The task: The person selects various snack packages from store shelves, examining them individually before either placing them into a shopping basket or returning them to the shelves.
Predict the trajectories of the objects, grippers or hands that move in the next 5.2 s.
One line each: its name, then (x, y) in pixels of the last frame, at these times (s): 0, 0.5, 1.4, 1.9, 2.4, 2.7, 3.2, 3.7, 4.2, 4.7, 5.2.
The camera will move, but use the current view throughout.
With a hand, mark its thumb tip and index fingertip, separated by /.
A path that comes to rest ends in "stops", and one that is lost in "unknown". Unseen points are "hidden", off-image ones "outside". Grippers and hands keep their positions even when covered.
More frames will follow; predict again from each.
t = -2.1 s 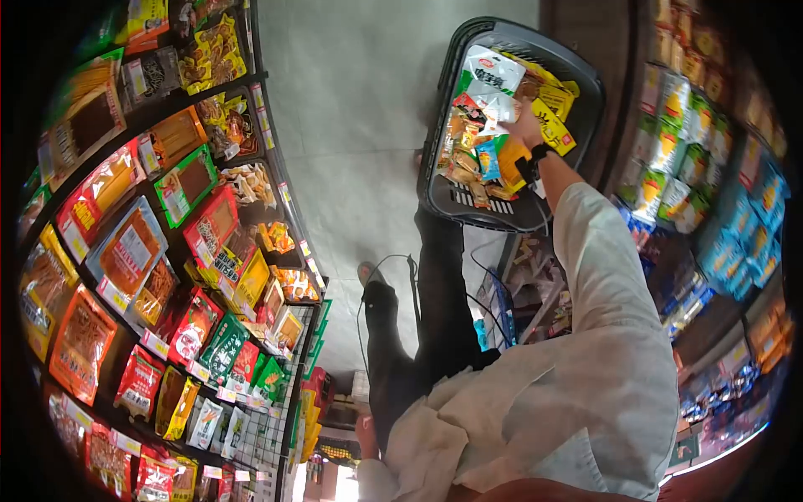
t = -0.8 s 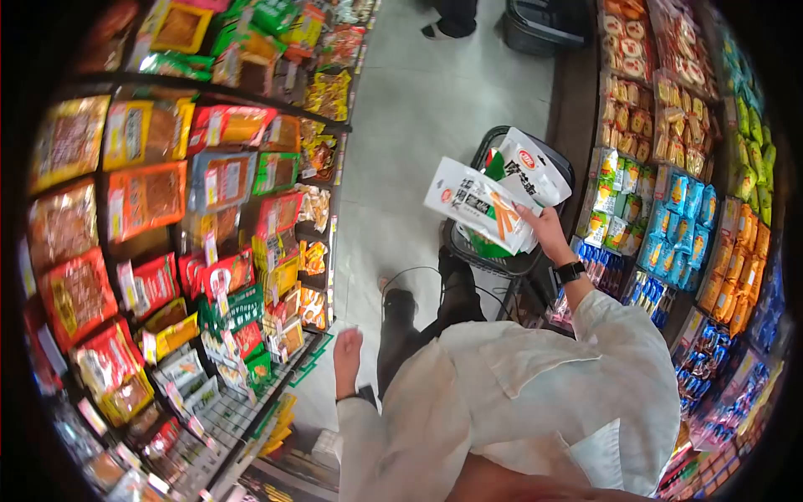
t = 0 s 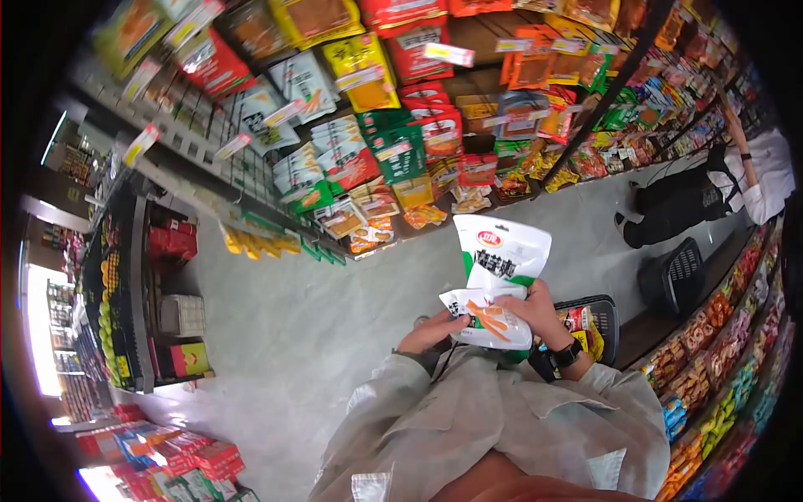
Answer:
white gluten strip snack packet: (487, 319) (426, 342) (432, 305) (338, 297) (278, 311) (294, 301) (298, 296) (298, 292) (293, 279) (281, 284) (274, 278)
green and white konjac snack pouch: (501, 264) (489, 241) (465, 246) (353, 252) (350, 215) (337, 217) (321, 215) (318, 208) (319, 193) stops
green and white konjac snack pouch: hidden (438, 302) (411, 271) (328, 260) (266, 292) (276, 282) (278, 279) (279, 274) (273, 261) (269, 258) (296, 242)
left hand: (469, 316)/(474, 302) (405, 334)/(411, 307) (413, 307)/(411, 287) (321, 293)/(344, 278) (271, 312)/(277, 304) (281, 307)/(289, 298) (284, 301)/(293, 296) (284, 297)/(294, 291) (277, 287)/(286, 282) (272, 291)/(273, 280) (268, 289)/(271, 282)
right hand: (500, 301)/(498, 287) (499, 255)/(489, 252) (457, 259)/(447, 262) (330, 269)/(324, 261) (342, 211)/(346, 206) (332, 211)/(340, 209) (319, 207)/(326, 208) (313, 200)/(319, 202) (320, 187)/(329, 189) (285, 213)/(280, 233) (306, 233)/(308, 231)

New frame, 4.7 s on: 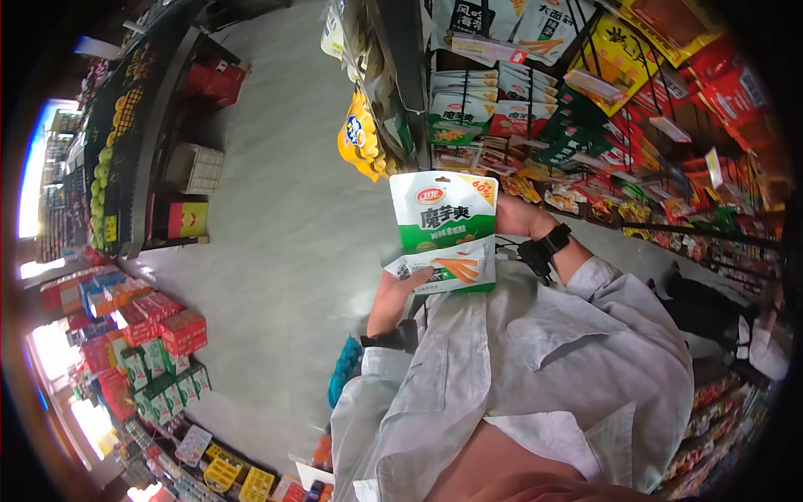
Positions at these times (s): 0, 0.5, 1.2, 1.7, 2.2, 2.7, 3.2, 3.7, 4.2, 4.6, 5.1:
white gluten strip snack packet: (445, 267) (426, 245) (427, 232) (430, 232) (425, 237) (464, 251) (522, 256) (578, 227) (568, 151) (557, 123) (558, 118)
green and white konjac snack pouch: (445, 228) (465, 206) (459, 149) (457, 127) stops
left hand: (430, 272)/(428, 252) (413, 258)/(414, 245) (425, 243)/(420, 234) (428, 243)/(425, 235) (411, 256)/(411, 241) (418, 250)/(422, 246) (501, 246)/(500, 249) (586, 209)/(574, 204) (561, 127)/(565, 136) (548, 90)/(552, 97) (554, 84)/(557, 91)
right hand: (487, 176)/(456, 188) (481, 200)/(474, 192) (471, 147)/(473, 145) (475, 126)/(484, 128) (467, 190)/(454, 196) (503, 257)/(497, 247) (561, 278)/(557, 265) (603, 258)/(594, 247) (595, 183)/(585, 177) (575, 150)/(567, 147) (572, 144)/(564, 141)

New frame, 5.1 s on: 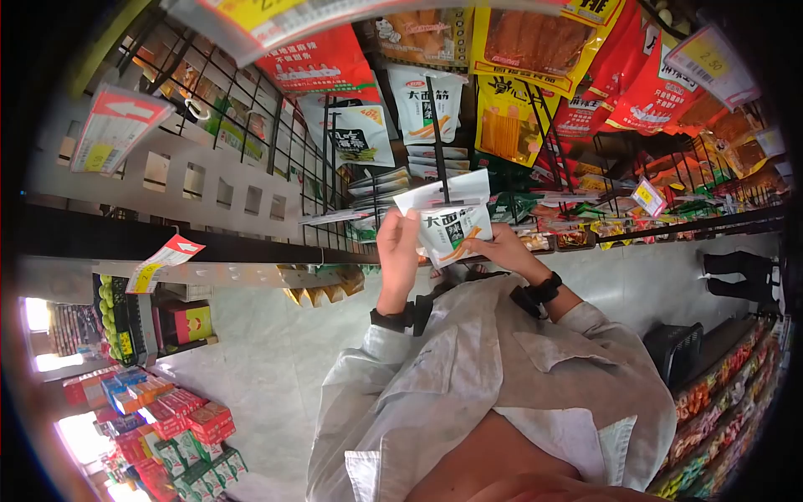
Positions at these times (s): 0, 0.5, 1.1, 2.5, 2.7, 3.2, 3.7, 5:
white gluten strip snack packet: (449, 220) (434, 142) (428, 108) stops
yellow spicy slice packet with black lettering: hidden hidden hidden (571, 398) (571, 398) (574, 395) (579, 408) (506, 387)
yellow vegetarian steak packet: hidden hidden hidden (576, 409) (576, 409) (581, 406) (595, 410) (590, 371)
left hand: (412, 212)/(421, 214) (405, 120)/(410, 135) (446, 222)/(444, 213) (471, 410)/(468, 401) (487, 425)/(481, 416) (501, 438)/(494, 431) (495, 434)/(489, 425) (486, 409)/(490, 386)
right hand: (466, 244)/(461, 240) (501, 228)/(498, 208) (539, 267)/(535, 265) (558, 422)/(557, 422) (564, 412)/(562, 415) (575, 395)/(569, 405) (580, 410)/(575, 413) (595, 388)/(582, 377)

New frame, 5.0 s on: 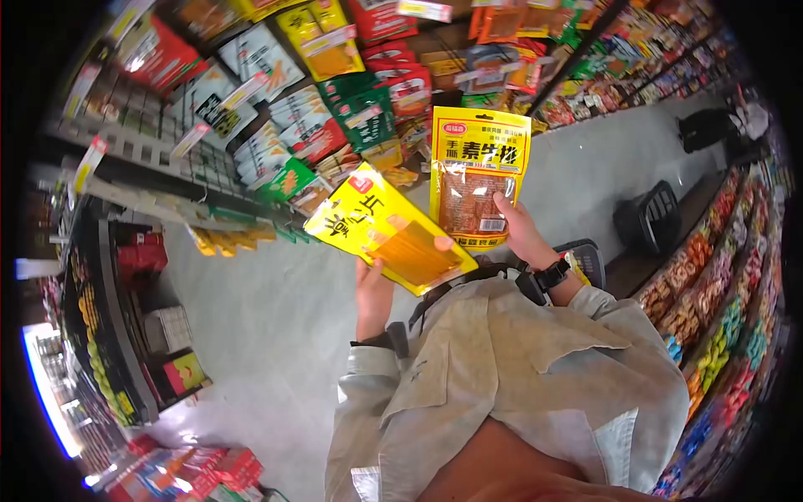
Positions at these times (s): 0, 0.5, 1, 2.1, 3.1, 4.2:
yellow spicy slice packet with black lettering: (390, 231) (349, 268) (303, 235) (344, 66) (350, 74) (283, 148)
yellow vegetarian steak packet: (478, 177) (341, 199) (302, 166) outside outside outside
left hand: (375, 259)/(372, 235) (335, 247)/(338, 231) (307, 198)/(312, 186) (282, 34)/(297, 31) (281, 34)/(294, 32) (220, 145)/(249, 141)
right hand: (498, 195)/(480, 195) (365, 225)/(359, 220) (322, 161)/(298, 140) outside outside (274, 68)/(266, 56)

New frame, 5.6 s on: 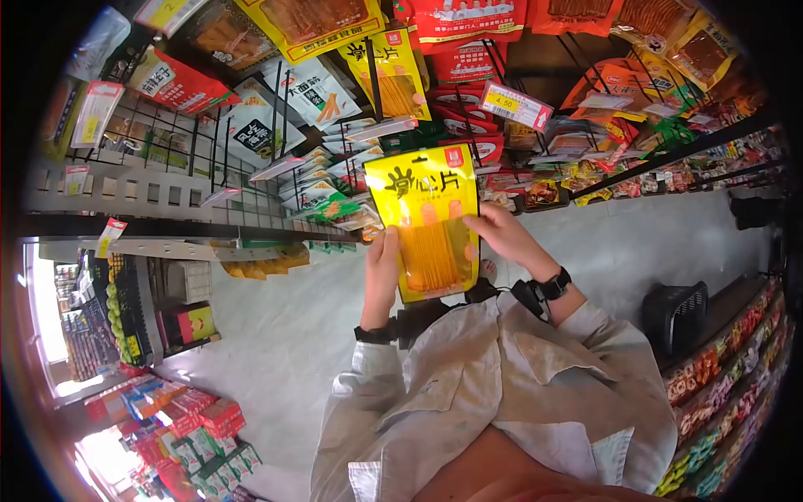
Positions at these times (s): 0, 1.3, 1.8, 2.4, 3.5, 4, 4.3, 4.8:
yellow spicy slice packet with black lettering: (429, 222) (405, 152) (395, 83) stops
yellow spicy slice packet with black lettering: hidden hidden hidden hidden (578, 376) (578, 376) (581, 377) (571, 356)
left hand: (388, 230)/(400, 245) (366, 149)/(378, 154) (360, 105)/(352, 100) (371, 318)/(375, 318) (414, 361)/(413, 357) (438, 397)/(428, 396) (432, 406)/(421, 405) (443, 415)/(429, 413)
right hand: (465, 221)/(456, 215) (433, 149)/(431, 139) (500, 205)/(498, 199) (527, 301)/(526, 302) (514, 421)/(511, 421) (567, 385)/(568, 387) (589, 375)/(593, 376) (573, 381)/(568, 377)

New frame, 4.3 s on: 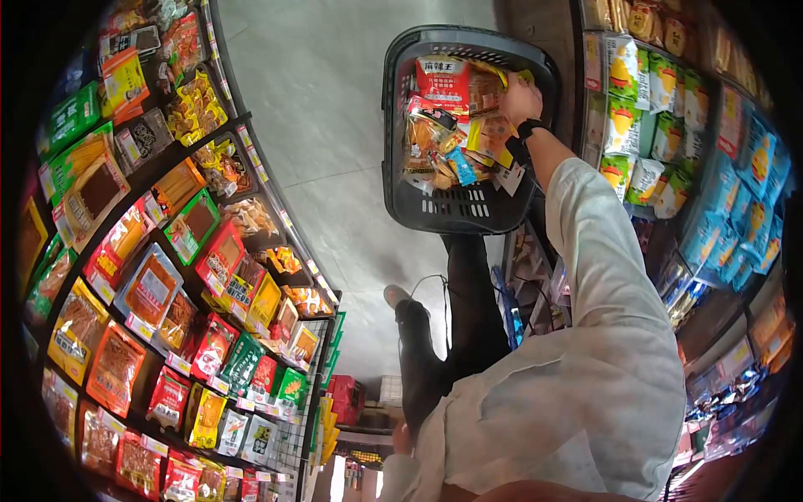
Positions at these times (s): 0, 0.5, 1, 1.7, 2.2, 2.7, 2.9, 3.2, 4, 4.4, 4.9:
yellow spicy slice packet with black lettering: (512, 90) (456, 118) (473, 111) (322, 400) (317, 449) (329, 456) (329, 453) (309, 450) (236, 431) stops
yellow spicy slice packet with black lettering: (492, 138) (492, 138) (517, 102) (293, 390) (332, 480) (313, 466) (301, 458) (280, 453) (227, 443) stops
left hand: (407, 423)/(409, 421) (414, 426)/(416, 424) (416, 424)/(417, 421) (357, 464)/(307, 465) (328, 477)/(317, 471) (339, 478)/(332, 471) (338, 476)/(333, 470) (313, 473)/(312, 468) (239, 452)/(239, 445) stops
right hand: (503, 89)/(511, 75) (494, 156)/(487, 157) (490, 141)/(495, 147) (333, 447)/(335, 425) outside/(335, 494) (321, 483)/(318, 479) (309, 475)/(309, 471) (283, 470)/(282, 465) (233, 458)/(229, 458) stops

